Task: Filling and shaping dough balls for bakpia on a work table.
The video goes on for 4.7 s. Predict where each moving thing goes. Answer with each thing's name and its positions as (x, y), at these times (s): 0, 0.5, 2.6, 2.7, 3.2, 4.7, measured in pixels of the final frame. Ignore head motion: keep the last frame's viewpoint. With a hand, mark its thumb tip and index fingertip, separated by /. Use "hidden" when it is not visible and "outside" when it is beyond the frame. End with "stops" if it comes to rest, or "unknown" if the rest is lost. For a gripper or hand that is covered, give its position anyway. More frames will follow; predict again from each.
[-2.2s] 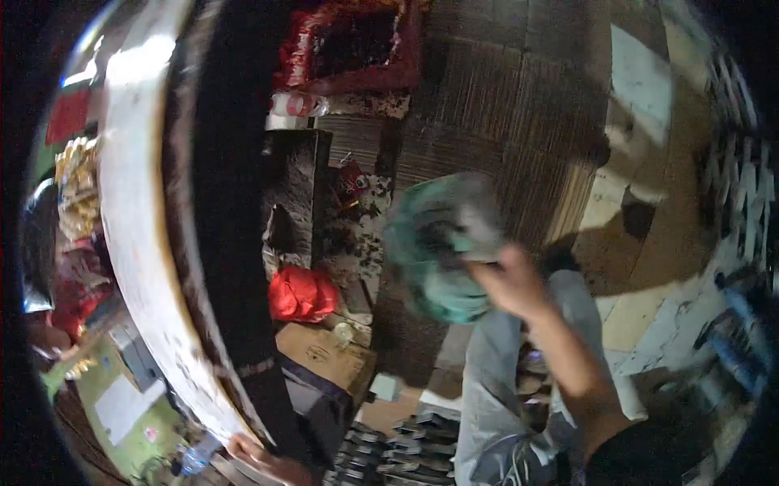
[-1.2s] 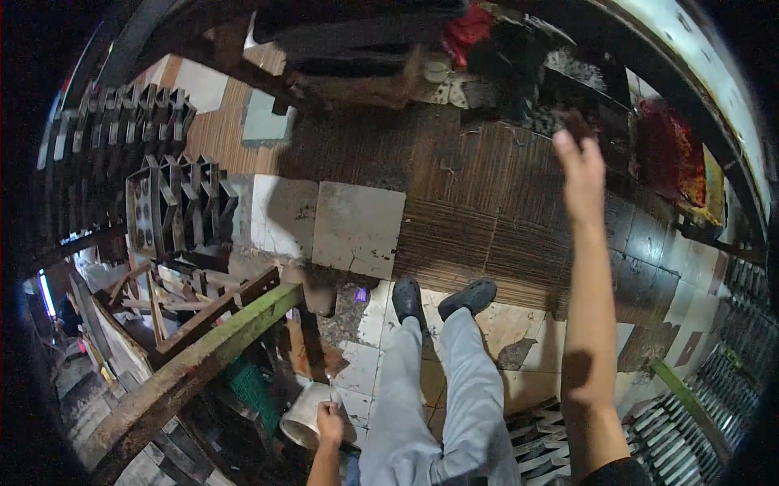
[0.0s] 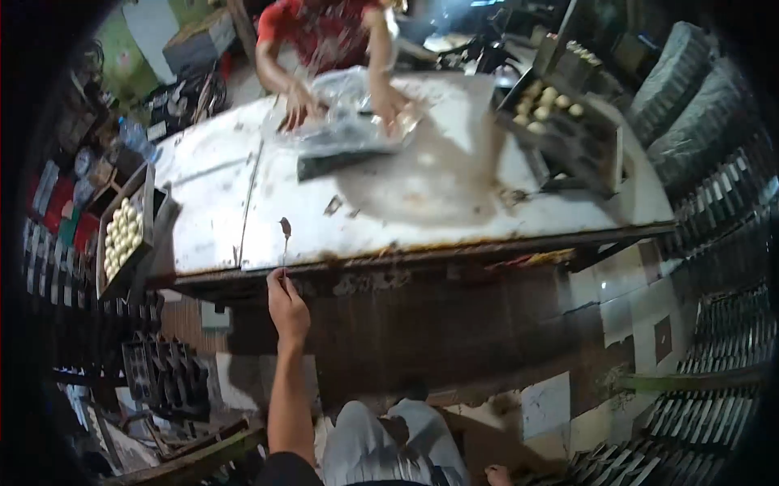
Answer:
metal spoon: (285, 249) (324, 202) stops
metal spoon: (531, 194) (531, 194) hidden hidden (514, 201) (642, 377)
metal tray of dough balls: (560, 128) (560, 128) (545, 126) (543, 129) (536, 124) (536, 124)
left hand: (289, 281)/(285, 272) (474, 320)/(473, 301) (515, 180)/(497, 154) (508, 183)/(493, 157) (521, 196)/(509, 197) (644, 383)/(632, 386)
right hand: (480, 466)/(483, 462) (550, 346)/(546, 345) (597, 146)/(595, 155) (595, 149)/(593, 162) (603, 213)/(598, 213) (622, 431)/(618, 427)

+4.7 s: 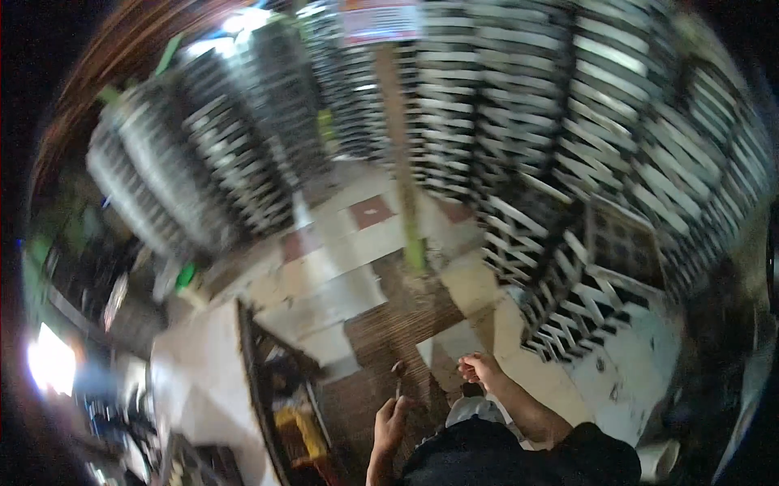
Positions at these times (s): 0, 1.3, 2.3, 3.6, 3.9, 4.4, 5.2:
metal spoon: (399, 379) hidden hidden (217, 365) (227, 370) (252, 417) outside
dark metal baking tray: (624, 245) (319, 322) (187, 362) stops
pale dough ball: outside outside outside outside (259, 437) (250, 426) outside
left hand: (404, 398)/(410, 404) (306, 434)/(318, 434) (234, 463)/(239, 451) outside (259, 437)/(260, 431) (254, 437)/(258, 425) outside
right hand: (465, 357)/(461, 362) (400, 352)/(394, 354) (228, 415)/(243, 420) (218, 366)/(219, 361) (229, 368)/(228, 368) (253, 410)/(251, 409) outside

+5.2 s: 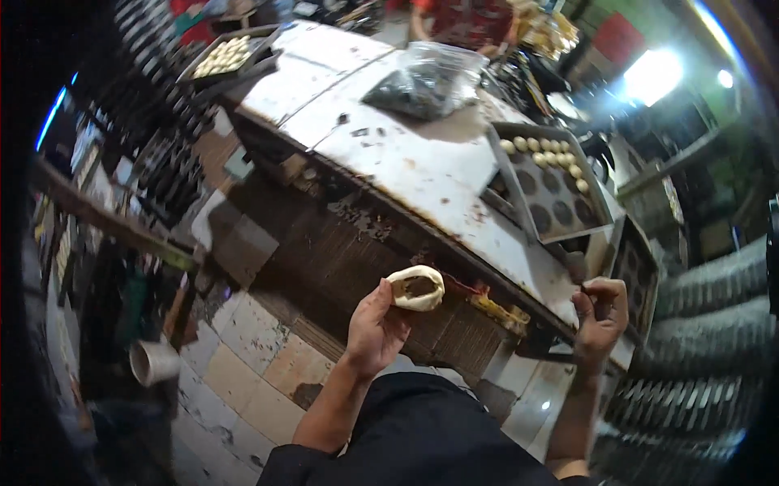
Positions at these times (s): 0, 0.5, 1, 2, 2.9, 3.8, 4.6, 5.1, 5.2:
metal spoon: (581, 277) (437, 255) (505, 214) hidden hidden (448, 108) (442, 172) stops
pale dough ball: (415, 288) (425, 234) (471, 189) (405, 45) (400, 85) (395, 91) (396, 149) (385, 230) (383, 279)
left hand: (385, 278)/(423, 275) (392, 234)/(422, 231) (437, 188)/(451, 188) (385, 55)/(405, 56) (388, 85)/(398, 89) (384, 96)/(399, 99) (394, 163)/(392, 155) (375, 230)/(371, 211) (381, 278)/(377, 261)
right hand: (570, 290)/(578, 290) (449, 263)/(449, 269) (514, 225)/(516, 220) (419, 106)/(419, 104) (452, 124)/(450, 122) (455, 109)/(452, 110) (435, 174)/(430, 160) (406, 240)/(396, 225) (396, 274)/(392, 258)

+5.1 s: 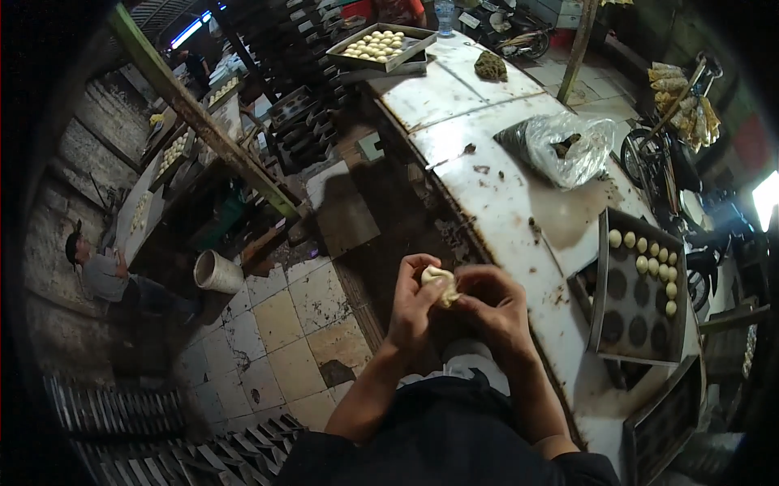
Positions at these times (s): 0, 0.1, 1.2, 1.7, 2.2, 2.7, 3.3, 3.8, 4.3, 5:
pale dough ball: (439, 286) (418, 325) hidden (691, 425) (657, 397) (664, 400) stops
left hand: (436, 279)/(442, 259) (418, 324)/(424, 307) (619, 453)/(611, 456) (697, 437)/(714, 405) (593, 407)/(598, 392) (415, 398)/(412, 361) (293, 363)/(292, 280) (546, 171)/(531, 106) (453, 124)/(453, 77) (330, 109)/(354, 77)
right hand: (459, 301)/(457, 283) (435, 326)/(440, 311) (609, 462)/(618, 452) (686, 430)/(698, 424) (650, 398)/(657, 393) (640, 393)/(648, 391) (642, 371)/(643, 367) (645, 302)/(644, 300) (641, 295)/(639, 294) (630, 321)/(630, 321)

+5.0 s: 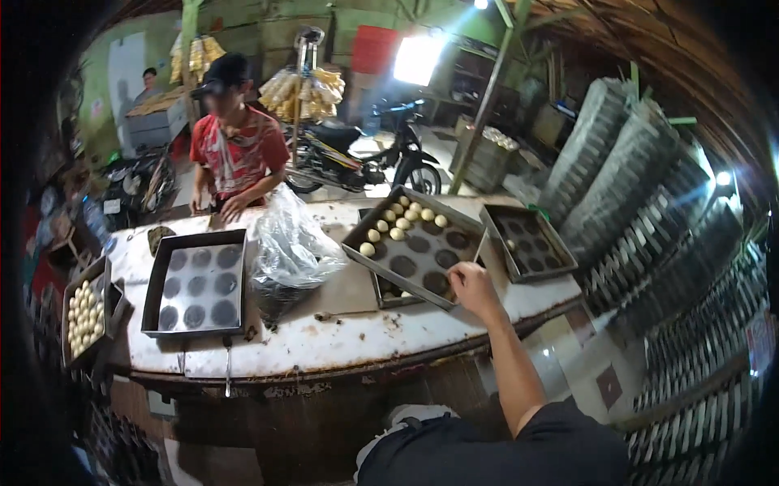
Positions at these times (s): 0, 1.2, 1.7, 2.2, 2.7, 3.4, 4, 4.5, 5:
left hand: (206, 463)/(172, 415) (321, 333)/(315, 321) (319, 368)/(321, 364) (383, 325)/(391, 327) (491, 273)/(490, 281) (470, 267)/(468, 270) (444, 282)/(435, 279) (365, 307)/(366, 308) (369, 261)/(356, 254)
right hand: (457, 274)/(456, 273) (333, 313)/(331, 313) (317, 322)/(312, 319) (395, 323)/(389, 309) (505, 275)/(506, 269) (528, 266)/(526, 264) (457, 277)/(455, 270) (435, 274)/(433, 261) (460, 280)/(464, 287)

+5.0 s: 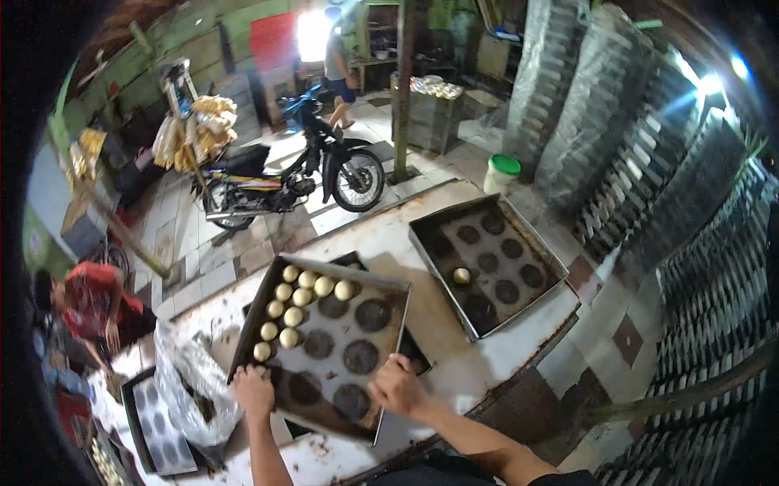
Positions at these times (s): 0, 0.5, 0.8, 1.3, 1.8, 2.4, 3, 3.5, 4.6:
metal spoon: (267, 449) (267, 449) (267, 449) (267, 449) (259, 434) (277, 442) (227, 447) (264, 443) (224, 456)
pale dough ball: (259, 371) (259, 378) (238, 404) hidden hidden hidden hidden (308, 484) outside
clear plastic bag of filling: (195, 389) (195, 389) (195, 389) (203, 403) (210, 404) (208, 406) (215, 407) stops
left hand: (266, 374)/(251, 371) (262, 373)/(254, 373) (222, 387)/(231, 389) (224, 450)/(199, 443) (216, 427)/(214, 422) (224, 457)/(223, 456) (233, 462)/(229, 455) outside/(307, 471) outside
right hand: (371, 385)/(382, 388) (370, 390)/(380, 394) (363, 390)/(367, 388) (290, 447)/(287, 442) (281, 435)/(285, 431) (293, 445)/(295, 440) (242, 448)/(239, 440) (283, 454)/(289, 442) (234, 449)/(231, 443)

